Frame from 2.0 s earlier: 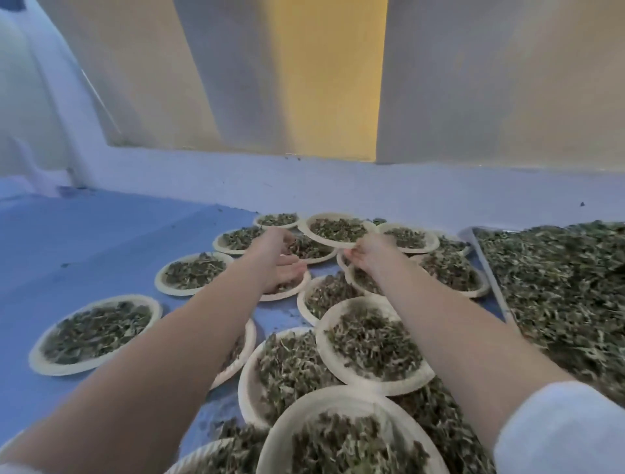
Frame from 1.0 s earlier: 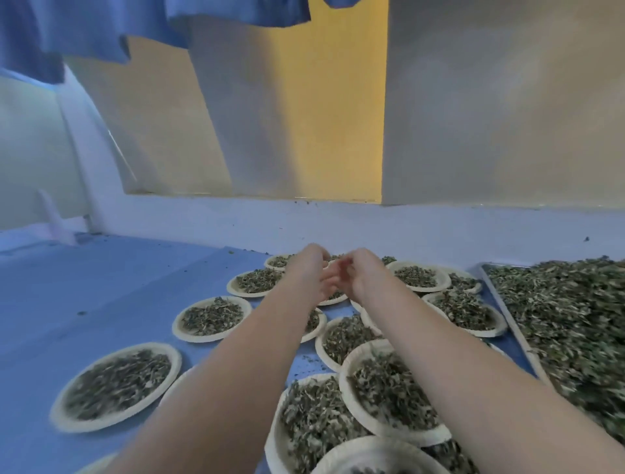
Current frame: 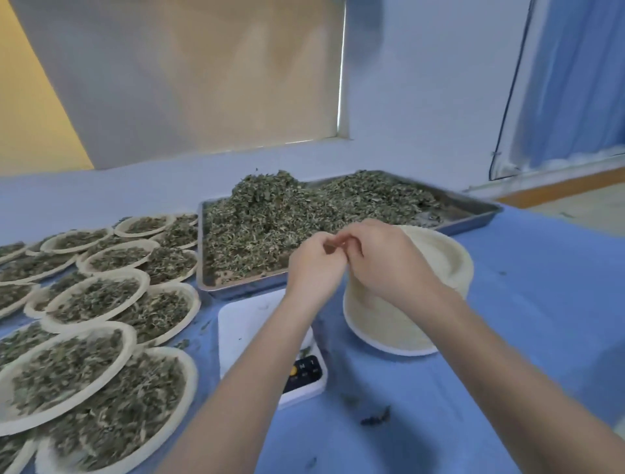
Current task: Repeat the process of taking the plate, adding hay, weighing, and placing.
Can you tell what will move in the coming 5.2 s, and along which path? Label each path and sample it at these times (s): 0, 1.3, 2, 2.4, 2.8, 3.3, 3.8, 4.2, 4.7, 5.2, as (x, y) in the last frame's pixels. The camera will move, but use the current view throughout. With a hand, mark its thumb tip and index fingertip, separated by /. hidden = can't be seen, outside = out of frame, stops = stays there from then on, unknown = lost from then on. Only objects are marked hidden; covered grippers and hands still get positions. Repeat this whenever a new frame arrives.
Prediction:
beige paper plate: (420, 259) (357, 227) (266, 307) (261, 318) stops
handful of dried hay: hidden hidden hidden hidden hidden hidden hidden hidden (249, 255) (247, 272)
left hand: (339, 245)/(349, 252) (305, 209)/(309, 207) (209, 294)/(212, 295) (212, 307)/(200, 302) (210, 292)/(213, 292) (203, 294)/(203, 292) (244, 256)/(220, 243) (223, 253)/(225, 254) (233, 240)/(232, 240) (238, 268)/(236, 269)
right hand: (349, 237)/(331, 237) (383, 189)/(369, 187) (297, 276)/(286, 264) (297, 284)/(299, 269) (304, 270)/(301, 273) (300, 269)/(296, 274) (272, 247)/(282, 232) (296, 239)/(314, 230) (251, 228)/(260, 232) (243, 286)/(254, 270)

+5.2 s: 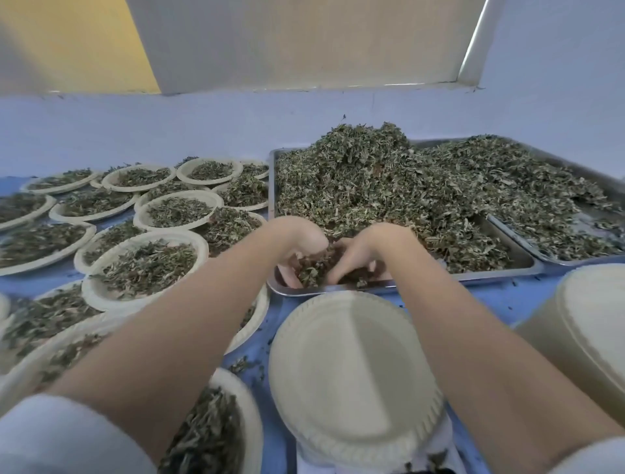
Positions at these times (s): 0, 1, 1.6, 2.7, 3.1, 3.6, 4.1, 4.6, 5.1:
beige paper plate: (355, 376) (355, 376) (355, 376) (245, 285) (82, 247) (63, 180) (95, 210) stops
handful of dried hay: (327, 266) (354, 368) (362, 377) (238, 282) (65, 243) (54, 175) (89, 208) (93, 209) (96, 210)
left hand: (317, 260)/(311, 255) (318, 331)/(328, 311) (297, 328)/(288, 274) (151, 274)/(145, 220) outside (4, 196)/(7, 198) (43, 234)/(57, 238) (73, 175)/(88, 176) (466, 201)/(495, 197)
right hand: (322, 288)/(332, 259) (350, 371)/(334, 296) (422, 305)/(409, 273) (304, 229)/(306, 198) (141, 230)/(144, 242) (110, 171)/(120, 178) (125, 194)/(141, 196) (63, 153)/(104, 181) (513, 173)/(489, 200)

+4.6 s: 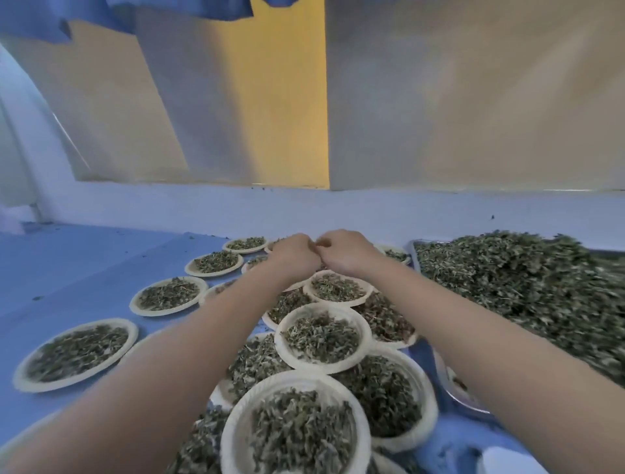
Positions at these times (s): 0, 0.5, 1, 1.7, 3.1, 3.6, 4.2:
left hand: (307, 258)/(314, 260) outside outside outside outside/(466, 416) outside/(474, 413) (489, 330)/(467, 327)
right hand: (305, 243)/(319, 264) outside outside outside outside outside (617, 372)/outside

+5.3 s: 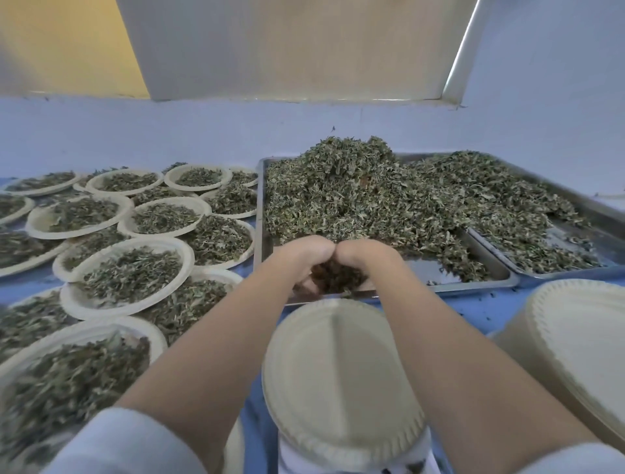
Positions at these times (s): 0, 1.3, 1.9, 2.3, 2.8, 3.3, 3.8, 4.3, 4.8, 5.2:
handful of dried hay: (337, 275) (338, 379) (338, 379) (338, 379) (338, 379) (338, 379) (338, 379) hidden hidden hidden
handful of dried hay: hidden hidden hidden (318, 252) (315, 277) (320, 247) (345, 287) (353, 369) stops
left hand: (329, 256)/(328, 270) (321, 292)/(328, 265) (308, 232)/(307, 229) (299, 240)/(298, 222) (303, 269)/(298, 259) (308, 252)/(311, 229) (337, 319)/(340, 317) (319, 298)/(329, 273) (306, 311)/(305, 280) (302, 282)/(305, 263)
right hand: (322, 257)/(325, 273) (341, 251)/(355, 248) (332, 225)/(340, 215) (314, 236)/(325, 219) (309, 288)/(320, 266) (314, 251)/(311, 231) (341, 321)/(324, 288) (369, 299)/(351, 271) (414, 308)/(385, 279) (372, 264)/(375, 240)

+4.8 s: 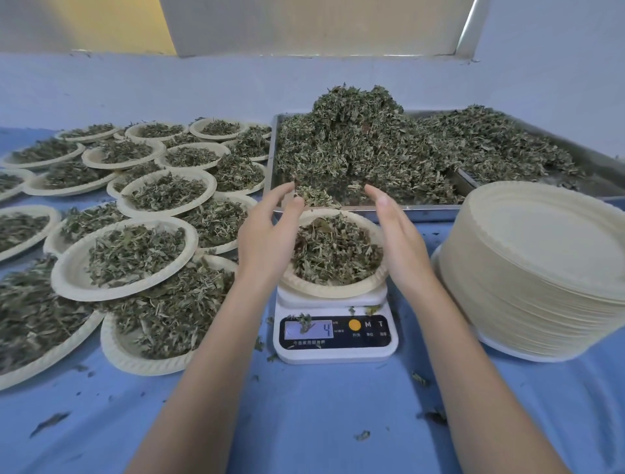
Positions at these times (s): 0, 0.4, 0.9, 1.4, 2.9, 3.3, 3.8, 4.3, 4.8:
handful of dried hay: hidden hidden (318, 203) (315, 201) (333, 196) (339, 193) (345, 183) (334, 172) (352, 179)
left hand: (298, 195)/(299, 177) (297, 178)/(301, 170) (299, 193)/(299, 194) (293, 180)/(289, 159) (323, 209)/(332, 179) (335, 205)/(342, 177) (329, 189)/(340, 173) (309, 174)/(327, 164) (291, 178)/(293, 162)
right hand: (379, 194)/(363, 182) (355, 174)/(362, 161) (318, 184)/(319, 160) (303, 171)/(292, 175) (335, 204)/(324, 185) (341, 199)/(332, 180) (341, 183)/(336, 166) (316, 178)/(314, 165) (330, 176)/(331, 164)

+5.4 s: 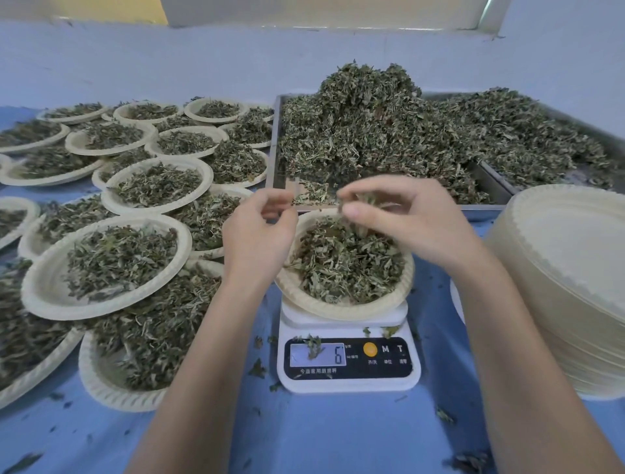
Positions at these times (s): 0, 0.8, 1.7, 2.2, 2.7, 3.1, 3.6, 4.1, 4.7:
handful of dried hay: (363, 210) (348, 240) hidden hidden hidden hidden hidden hidden hidden
pinch of dried hay: hidden hidden hidden hidden (297, 182) (297, 205) (295, 203) (306, 158) (329, 233)
left hand: (290, 206)/(297, 192) (278, 205)/(285, 194) (281, 207)/(285, 199) (275, 207)/(281, 198) (252, 209)/(265, 195) (256, 210)/(270, 197) (242, 200)/(254, 187) (249, 202)/(260, 191) (266, 204)/(273, 195)
right hand: (340, 209)/(333, 190) (418, 152)/(378, 168) (369, 153)/(358, 157) (289, 199)/(294, 200) (314, 177)/(287, 168) (318, 188)/(288, 181) (279, 227)/(296, 212) (285, 151)/(316, 158) (421, 177)/(390, 154)

